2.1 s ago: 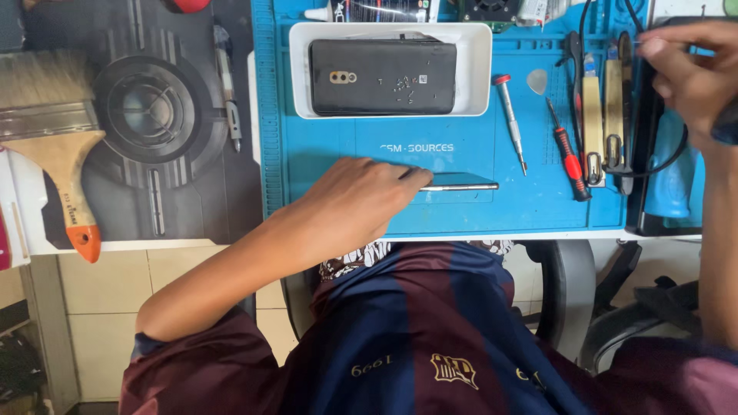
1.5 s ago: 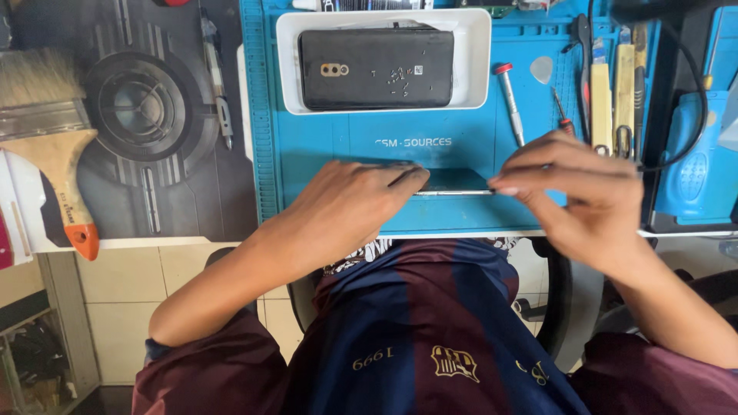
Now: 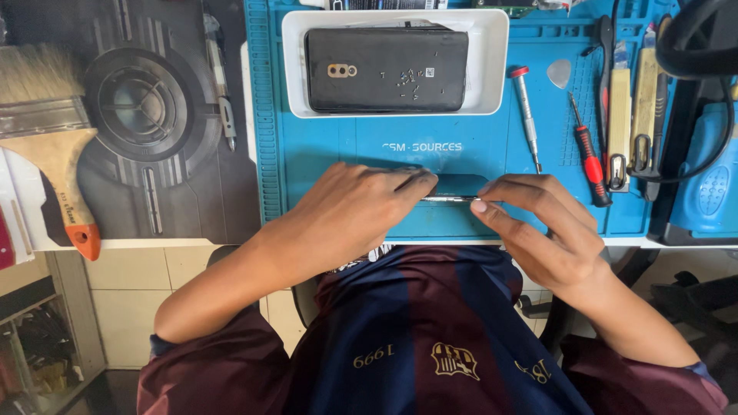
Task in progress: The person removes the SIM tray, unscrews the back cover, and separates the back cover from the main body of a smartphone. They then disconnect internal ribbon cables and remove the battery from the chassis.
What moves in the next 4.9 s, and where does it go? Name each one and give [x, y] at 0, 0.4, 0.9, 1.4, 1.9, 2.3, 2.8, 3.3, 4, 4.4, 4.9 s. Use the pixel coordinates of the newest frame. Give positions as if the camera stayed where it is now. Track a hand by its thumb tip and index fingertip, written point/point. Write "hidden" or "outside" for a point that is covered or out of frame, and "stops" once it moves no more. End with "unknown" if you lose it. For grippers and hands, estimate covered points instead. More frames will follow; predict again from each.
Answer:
black smartphone: [429, 188] [435, 184] [433, 190] [443, 166] [433, 191] [429, 180] [419, 157] [415, 114] [416, 104] [416, 99] [399, 105]
SIM tray: hidden hidden hidden hidden hidden hidden hidden hidden hidden [468, 93] [455, 85]
left hand: [389, 202]/[426, 171] [394, 199]/[423, 174] [388, 212]/[420, 177] [428, 204]/[445, 128] [431, 192]/[440, 126] [459, 210]/[415, 127] [459, 181]/[383, 114] [454, 147]/[381, 66] [448, 121]/[390, 49] [446, 116]/[390, 44] [437, 113]/[372, 45]
right hand: [488, 209]/[481, 199] [602, 150]/[598, 143] [642, 20]/[639, 18] [627, 7]/[629, 6] [626, 14]/[634, 18] [707, 94]/[718, 73] [473, 164]/[468, 156] [456, 118]/[455, 116] [460, 97]/[460, 103] [487, 95]/[485, 105] [468, 92]/[475, 95]

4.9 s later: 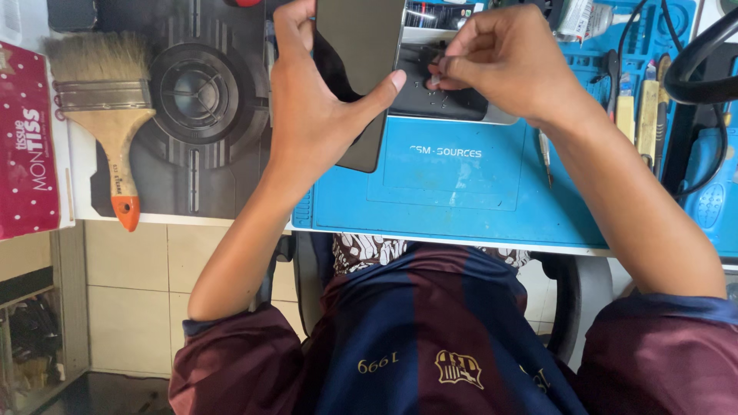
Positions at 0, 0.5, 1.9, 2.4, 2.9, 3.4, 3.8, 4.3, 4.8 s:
black smartphone: [357, 67] [365, 74] [430, 132] [424, 132] [426, 136] [424, 138] [432, 145] [447, 158] [453, 171]
SIM tray: [431, 58] [437, 55] [367, 39] stops
left hand: [396, 76]/[324, 12] [403, 91]/[332, 28] [468, 176]/[399, 88] [474, 181]/[393, 104] [477, 184]/[393, 113] [480, 181]/[390, 113] [485, 182]/[400, 120] [477, 191]/[437, 148] [462, 199]/[435, 155]
right hand: [444, 64]/[451, 66] [456, 60]/[459, 55] [476, 140]/[471, 120] [468, 149]/[471, 130] [472, 162]/[474, 138] [459, 165]/[470, 135] [466, 163]/[469, 132] [480, 165]/[493, 142] [505, 179]/[518, 156]

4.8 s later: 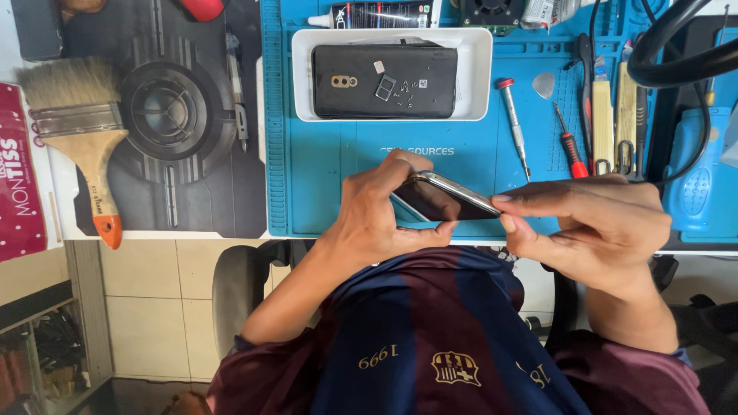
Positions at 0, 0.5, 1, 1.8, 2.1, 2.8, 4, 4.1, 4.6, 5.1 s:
black smartphone: [444, 199] [439, 211] [446, 220] [426, 221] [422, 222] [401, 220] [395, 205] [401, 207] [386, 207] [370, 204]
left hand: [451, 224]/[424, 179] [434, 229]/[421, 180] [438, 242]/[429, 198] [416, 231]/[443, 199] [404, 241]/[438, 205] [407, 227]/[436, 204] [384, 199]/[415, 179] [381, 203]/[396, 182] [357, 214]/[345, 195] [394, 223]/[375, 196]
right hand: [501, 213]/[512, 189] [498, 239]/[490, 200] [501, 239]/[495, 195] [489, 245]/[477, 198] [475, 239]/[467, 205] [473, 231]/[467, 212] [477, 242]/[456, 214] [474, 242]/[449, 209] [469, 239]/[445, 211] [419, 229]/[411, 209]

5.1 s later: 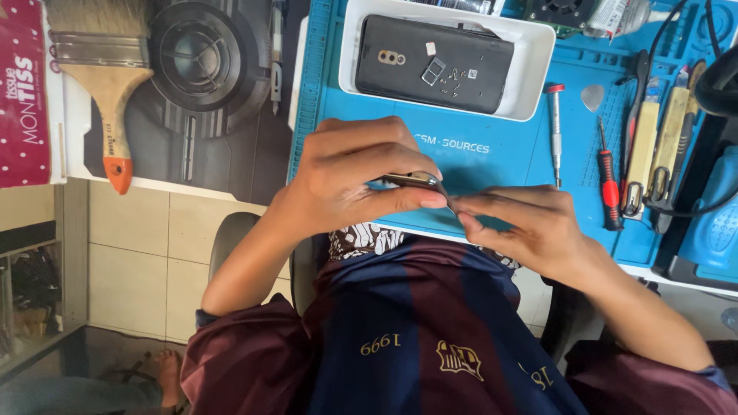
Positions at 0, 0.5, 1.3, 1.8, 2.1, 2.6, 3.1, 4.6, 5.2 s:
black smartphone: [420, 184] [428, 182] [452, 196] [455, 195] [456, 200] hidden hidden [529, 216] [458, 183]
left hand: [445, 204]/[433, 172] [454, 197]/[433, 173] [476, 218]/[451, 182] [466, 211]/[454, 180] [461, 204]/[472, 177] [453, 194]/[486, 132] [464, 207]/[496, 151] [516, 236]/[602, 130] [496, 207]/[535, 135]
right hand: [460, 223]/[457, 201] [445, 211]/[448, 194] [442, 216]/[456, 197] [446, 212]/[459, 192] [449, 212]/[466, 192] [459, 209]/[471, 187] [464, 225]/[471, 197] [556, 240]/[562, 183] [549, 221]/[551, 173]

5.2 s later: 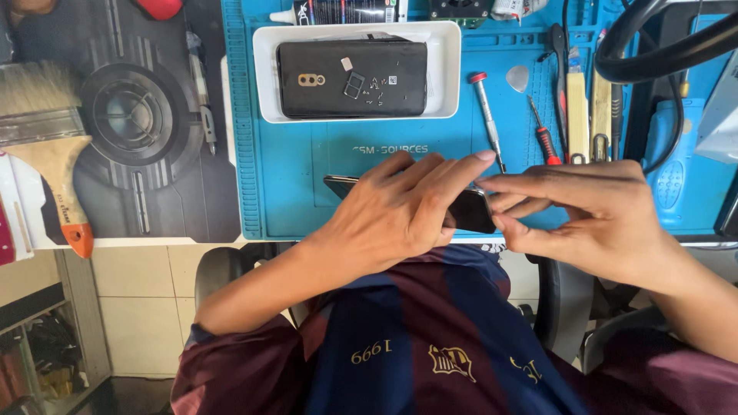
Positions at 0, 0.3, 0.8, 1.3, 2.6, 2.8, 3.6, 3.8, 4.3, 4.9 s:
black smartphone: [415, 202] [407, 196] [403, 191] [396, 185] [413, 201] [413, 202] [406, 202] [406, 205] [415, 207] [416, 210]
left hand: [456, 215]/[475, 149] [452, 194]/[481, 163] [446, 186]/[487, 172] [460, 199]/[495, 184] [427, 218]/[440, 202] [427, 217]/[438, 198] [440, 216]/[442, 187] [436, 217]/[443, 179] [423, 220]/[412, 196] [425, 225]/[411, 197]
right hand: [507, 219]/[498, 174] [494, 216]/[491, 178] [490, 208]/[497, 188] [497, 216]/[509, 198] [490, 252]/[464, 215] [489, 246]/[461, 213] [472, 246]/[471, 223] [468, 247]/[463, 219] [462, 247]/[461, 224] [441, 245]/[435, 215]

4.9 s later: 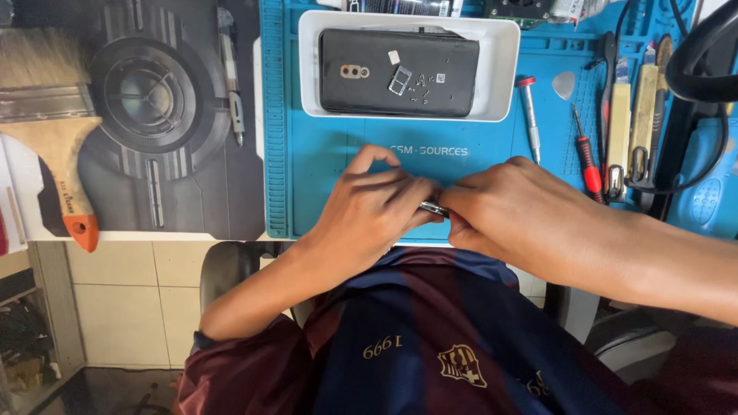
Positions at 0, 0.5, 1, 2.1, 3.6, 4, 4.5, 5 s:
black smartphone: [429, 207] [437, 210] [438, 213] [432, 216] [419, 162] [430, 175] [425, 171] [419, 167]
left hand: [438, 223]/[425, 194] [414, 224]/[420, 232] [417, 248]/[405, 261] [449, 248]/[418, 244] [464, 245]/[371, 73] [464, 249]/[404, 96] [458, 242]/[407, 102] [457, 225]/[402, 116]
right hand: [453, 244]/[448, 213] [530, 281]/[517, 192] [533, 271]/[557, 202] [511, 294]/[575, 208] [457, 252]/[461, 220] [466, 238]/[462, 204] [458, 244]/[462, 206] [451, 226]/[459, 198]

